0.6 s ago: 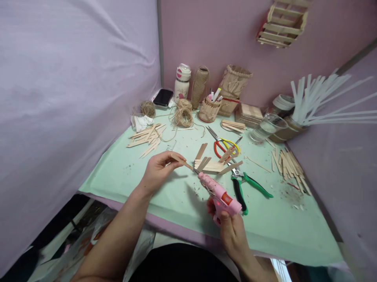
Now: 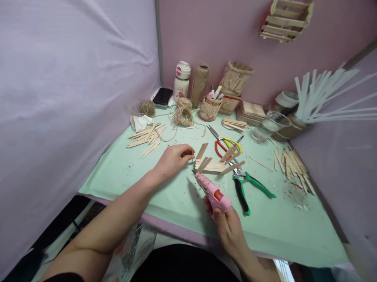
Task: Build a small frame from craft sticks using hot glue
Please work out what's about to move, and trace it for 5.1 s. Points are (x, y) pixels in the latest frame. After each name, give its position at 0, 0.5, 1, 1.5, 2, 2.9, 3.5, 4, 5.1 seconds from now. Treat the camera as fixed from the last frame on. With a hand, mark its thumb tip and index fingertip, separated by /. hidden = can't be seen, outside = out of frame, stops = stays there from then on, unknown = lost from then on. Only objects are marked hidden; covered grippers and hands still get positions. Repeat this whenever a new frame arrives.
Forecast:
pink hot glue gun: (214, 194) (213, 187) (221, 187) (228, 189) (227, 190) stops

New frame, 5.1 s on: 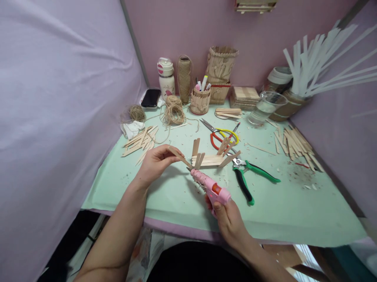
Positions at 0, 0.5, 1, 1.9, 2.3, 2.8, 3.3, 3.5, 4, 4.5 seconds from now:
pink hot glue gun: (212, 189) (285, 205) (334, 180) (315, 186) stops
wooden craft stick: (184, 161) (189, 156) (191, 156) (191, 153) stops
left hand: (182, 157)/(180, 157) (189, 153)/(189, 153) (191, 153)/(192, 153) (192, 154)/(192, 153) (190, 157)/(192, 155) stops
right hand: (214, 199)/(203, 196) (281, 212)/(248, 177) (322, 180)/(319, 192) (269, 167)/(274, 153) (232, 164)/(226, 154) (227, 164)/(222, 159) stops

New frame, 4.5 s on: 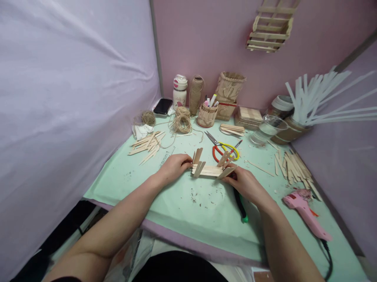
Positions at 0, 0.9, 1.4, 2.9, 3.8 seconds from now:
wooden craft stick: (193, 160) (193, 159) (192, 160) (184, 157) (198, 197)
left hand: (191, 164)/(193, 165) (192, 163)/(192, 166) (191, 165)/(193, 165) (188, 159)/(186, 162) (208, 203)/(210, 210)
right hand: (224, 177)/(221, 172) (224, 177)/(220, 170) (224, 177)/(222, 172) (227, 179)/(223, 171) (214, 207)/(211, 212)

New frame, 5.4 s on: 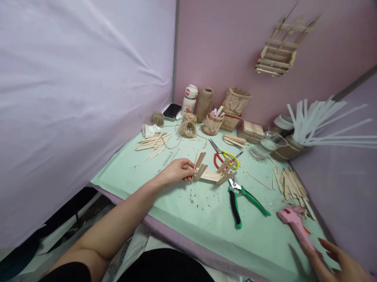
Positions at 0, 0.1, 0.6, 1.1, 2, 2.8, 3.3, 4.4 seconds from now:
wooden craft stick: (194, 168) (195, 169) (195, 170) (190, 169) (213, 175) (214, 175) (211, 178) (208, 182)
left hand: (201, 173)/(195, 170) (201, 173)/(196, 170) (199, 173)/(197, 159) (198, 171)/(192, 163) (197, 172)/(200, 173) (196, 171)/(198, 172) (196, 174)/(198, 175) (192, 178)/(193, 180)
right hand: (305, 239)/(310, 237) (295, 236)/(302, 233) (287, 226)/(299, 230) (291, 222)/(305, 226) (233, 181)/(229, 181) (231, 179)/(232, 179) (228, 183)/(231, 180) (226, 189)/(227, 185)

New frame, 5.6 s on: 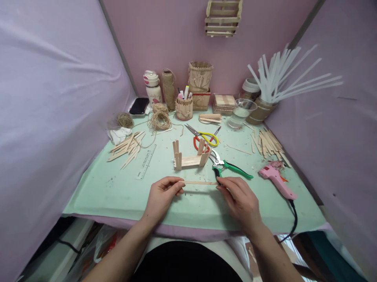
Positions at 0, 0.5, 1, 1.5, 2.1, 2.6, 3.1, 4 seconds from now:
pink hot glue gun: (274, 178) (274, 178) (274, 176) (283, 199) (224, 206) (224, 205) (222, 205) (238, 199)
left hand: (184, 182)/(184, 181) (181, 182)/(180, 180) (181, 184)/(181, 182) (181, 186)/(182, 184) (184, 190)/(185, 188) stops
right hand: (223, 186)/(217, 181) (276, 194)/(276, 187) (267, 177)/(276, 176) (270, 216)/(251, 205) (226, 219)/(218, 217) (226, 217)/(220, 218) (225, 217)/(220, 222) (240, 210)/(233, 215)

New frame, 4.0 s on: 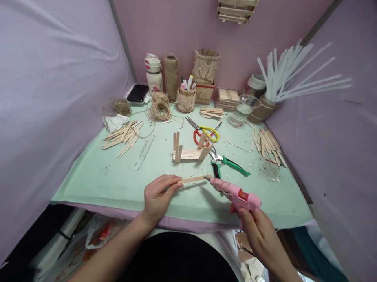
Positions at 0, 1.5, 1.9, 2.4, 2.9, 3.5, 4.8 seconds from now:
pink hot glue gun: (237, 194) (274, 194) stops
wooden craft stick: (194, 179) (192, 162) (190, 160) (191, 159) stops
left hand: (181, 182)/(183, 180) (178, 162)/(177, 163) (175, 160)/(176, 162) (174, 159)/(175, 162) (175, 158)/(175, 163) (175, 158)/(175, 161) (178, 157)/(180, 158)
right hand: (239, 205)/(230, 210) (209, 161)/(207, 164) (208, 157)/(206, 160) (207, 156)/(206, 160) (208, 156)/(206, 159) (207, 155)/(206, 158) (207, 154)/(206, 156)

